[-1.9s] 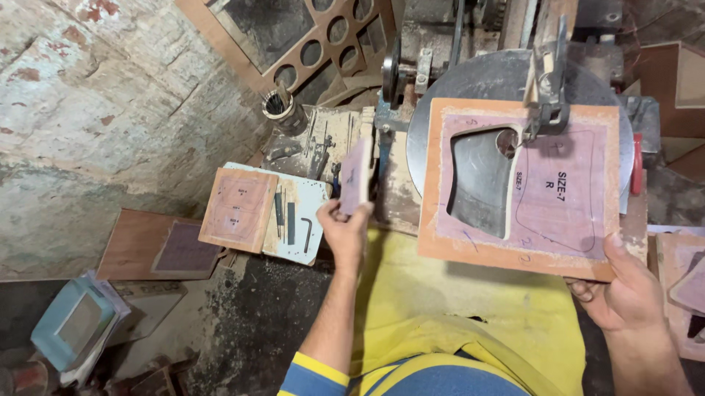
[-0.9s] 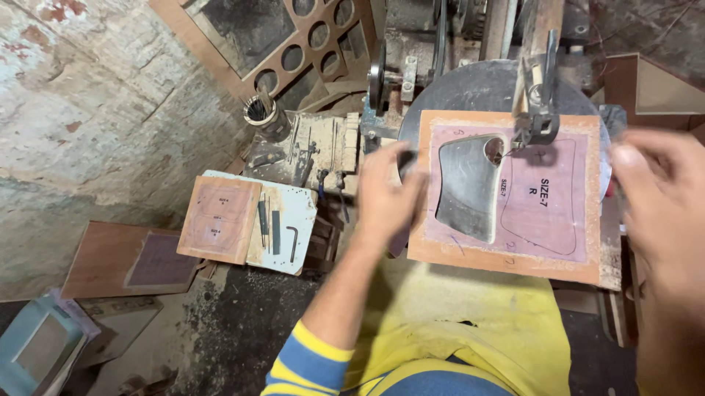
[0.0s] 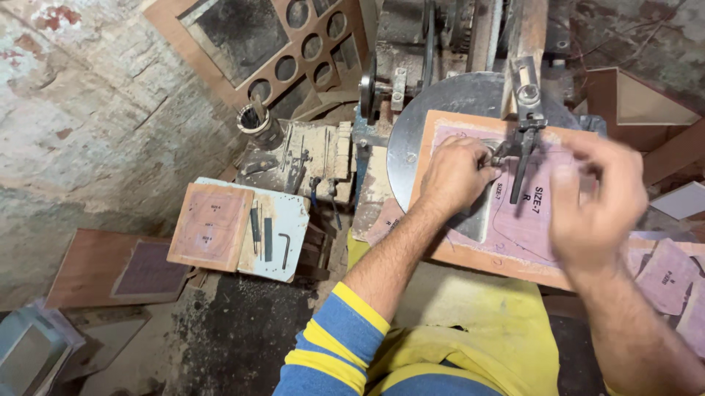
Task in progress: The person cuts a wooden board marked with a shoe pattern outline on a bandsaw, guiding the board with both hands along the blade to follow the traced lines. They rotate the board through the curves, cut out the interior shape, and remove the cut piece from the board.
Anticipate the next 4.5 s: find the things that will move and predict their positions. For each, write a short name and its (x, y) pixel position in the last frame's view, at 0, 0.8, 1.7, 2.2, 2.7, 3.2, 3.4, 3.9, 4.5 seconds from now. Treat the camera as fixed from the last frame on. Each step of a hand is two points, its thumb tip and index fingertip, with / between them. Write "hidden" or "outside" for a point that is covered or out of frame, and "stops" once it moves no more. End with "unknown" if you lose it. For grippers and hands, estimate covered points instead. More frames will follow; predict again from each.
wooden board with pink shoe pattern: (501, 198) (502, 195) (499, 197) (483, 160) (440, 143) stops
saw arm with metal blade clamp lever: (529, 119) (529, 123) (523, 86) stops
left hand: (498, 174)/(486, 165) (493, 170)/(483, 163) (420, 239)/(394, 210) (396, 206)/(393, 174) (362, 197)/(355, 167) stops
right hand: (555, 165)/(575, 143) (540, 141)/(545, 130) (573, 243)/(573, 230) (594, 206)/(566, 183) (533, 162)/(502, 154) (534, 167)/(507, 154) (533, 167)/(507, 154) (534, 171)/(504, 158) (530, 175)/(500, 165)

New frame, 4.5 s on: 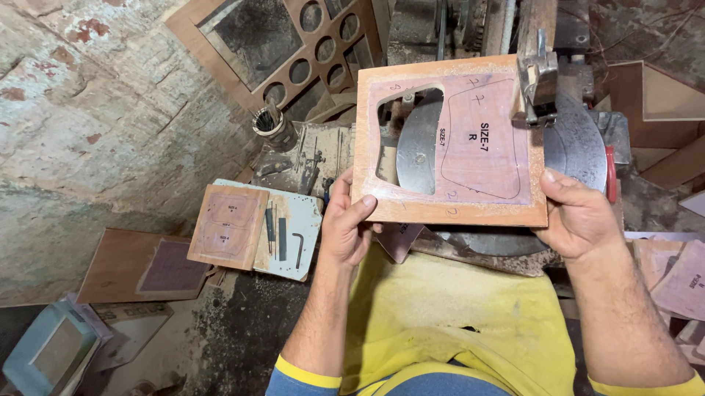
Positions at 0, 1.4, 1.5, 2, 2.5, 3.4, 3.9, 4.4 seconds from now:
saw arm with metal blade clamp lever: (539, 82) (539, 82) (539, 82) (539, 82) (539, 82) (549, 85) (556, 113) (556, 96)
left hand: (371, 197)/(365, 165) (368, 193)/(361, 163) (368, 193)/(360, 163) (370, 189)/(362, 158) (371, 194)/(365, 167) (522, 169)/(512, 135) (519, 174)/(510, 125) (522, 171)/(519, 148)
right hand: (547, 174)/(516, 164) (547, 174)/(515, 164) (545, 173)/(514, 164) (541, 173)/(510, 161) (520, 186)/(524, 177) (536, 53)/(535, 56) (552, 187)/(548, 175) (527, 98)/(570, 64)

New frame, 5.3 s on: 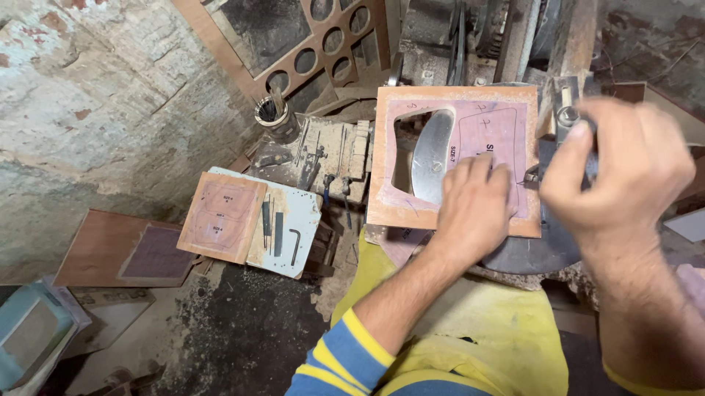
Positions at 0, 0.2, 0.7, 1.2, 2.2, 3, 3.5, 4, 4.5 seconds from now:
wooden board with pink shoe pattern: (455, 158) (452, 161) (450, 142) (443, 144) (441, 138) stops
left hand: (513, 208)/(504, 170) (496, 224)/(461, 174) (482, 233)/(458, 155) (475, 237)/(456, 156) (478, 237)/(461, 157) (482, 240)/(463, 158) (485, 238)/(463, 155) (488, 236)/(464, 154) (488, 232)/(461, 150)
right hand: (588, 138)/(588, 120) (568, 80)/(580, 40) (634, 76)/(637, 64) (552, 203)/(565, 190) (495, 241)/(521, 179) (498, 245)/(521, 183) (498, 241)/(528, 178) stops

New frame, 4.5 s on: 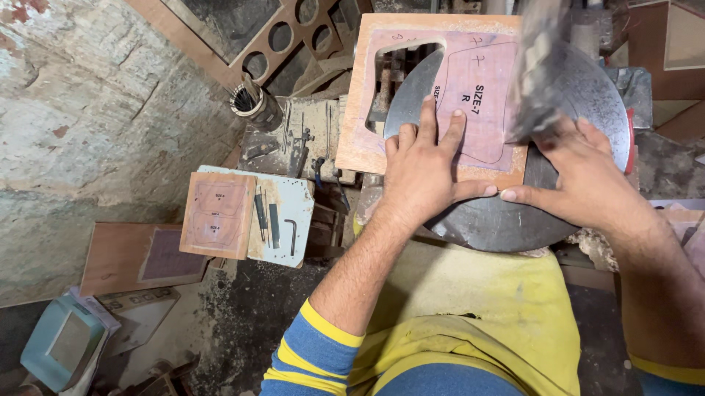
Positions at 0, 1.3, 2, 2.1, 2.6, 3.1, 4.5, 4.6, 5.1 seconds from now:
wooden board with pink shoe pattern: (436, 99) (433, 95) (421, 108) (420, 110) (415, 123) (410, 138) (412, 181) (413, 184) (423, 197)
left hand: (492, 197)/(455, 112) (505, 185)/(449, 109) (495, 172)/(444, 118) (476, 158)/(453, 115) (467, 143)/(493, 113) (467, 150)/(489, 118) (462, 159)/(485, 128) stops
right hand: (508, 199)/(532, 131) (515, 183)/(523, 117) (519, 172)/(515, 115) (518, 171)/(513, 115) (521, 166)/(516, 115) (474, 194)/(530, 140) (500, 194)/(518, 141) (502, 192)/(519, 139) (517, 177)/(524, 141)

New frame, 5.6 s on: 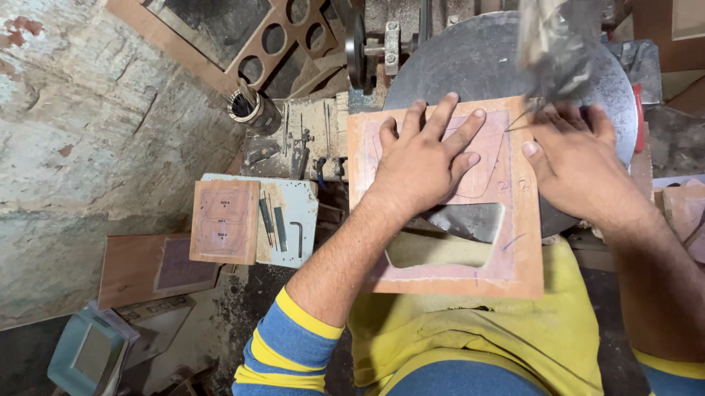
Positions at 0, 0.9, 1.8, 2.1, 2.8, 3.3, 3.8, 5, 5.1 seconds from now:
wooden board with pink shoe pattern: (443, 198) (453, 208) (460, 211) (461, 207) (461, 201) (463, 197) (463, 194) (469, 182) (470, 181)
left hand: (474, 159)/(480, 116) (475, 167)/(476, 122) (389, 228)/(388, 207) (387, 226)/(387, 210) (389, 219)/(389, 205) (392, 217)/(392, 205) (395, 214)/(394, 200) (398, 202)/(397, 188) (399, 202)/(396, 185)
right hand: (532, 150)/(531, 126) (534, 150)/(523, 122) (537, 146)/(524, 120) (533, 141)/(520, 105) (539, 134)/(527, 97) (536, 130)/(526, 102) (536, 124)/(524, 112) (543, 126)/(527, 106) (540, 125)/(523, 105)

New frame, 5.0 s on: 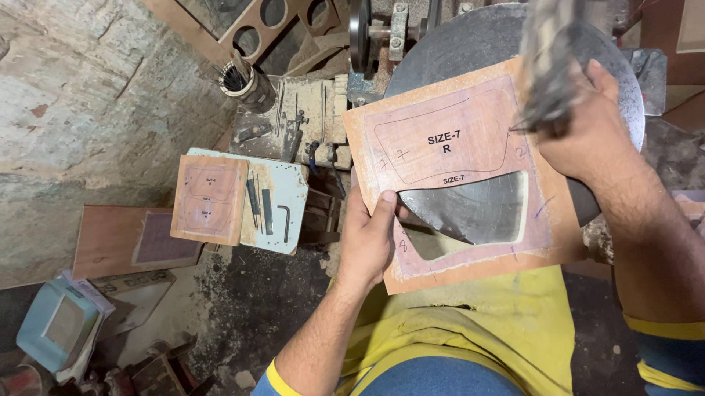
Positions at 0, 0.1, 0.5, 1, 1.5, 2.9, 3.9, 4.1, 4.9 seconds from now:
wooden board with pink shoe pattern: (463, 178) (463, 177) (465, 172) (467, 168) (470, 163) (465, 161) (462, 165) (464, 168) (478, 176)
left hand: (389, 194)/(390, 179) (390, 193)/(388, 176) (391, 190)/(385, 165) (395, 186)/(381, 161) (396, 187)/(391, 172) (493, 118)/(512, 78) (483, 120)/(500, 81) (481, 121)/(498, 80) (468, 133)/(490, 100)
right hand: (541, 128)/(528, 106) (538, 126)/(523, 105) (532, 121)/(521, 90) (539, 118)/(530, 90) (539, 89)/(525, 47) (506, 112)/(503, 28) (535, 184)/(552, 143) (538, 181)/(554, 143) (554, 161)/(555, 119)

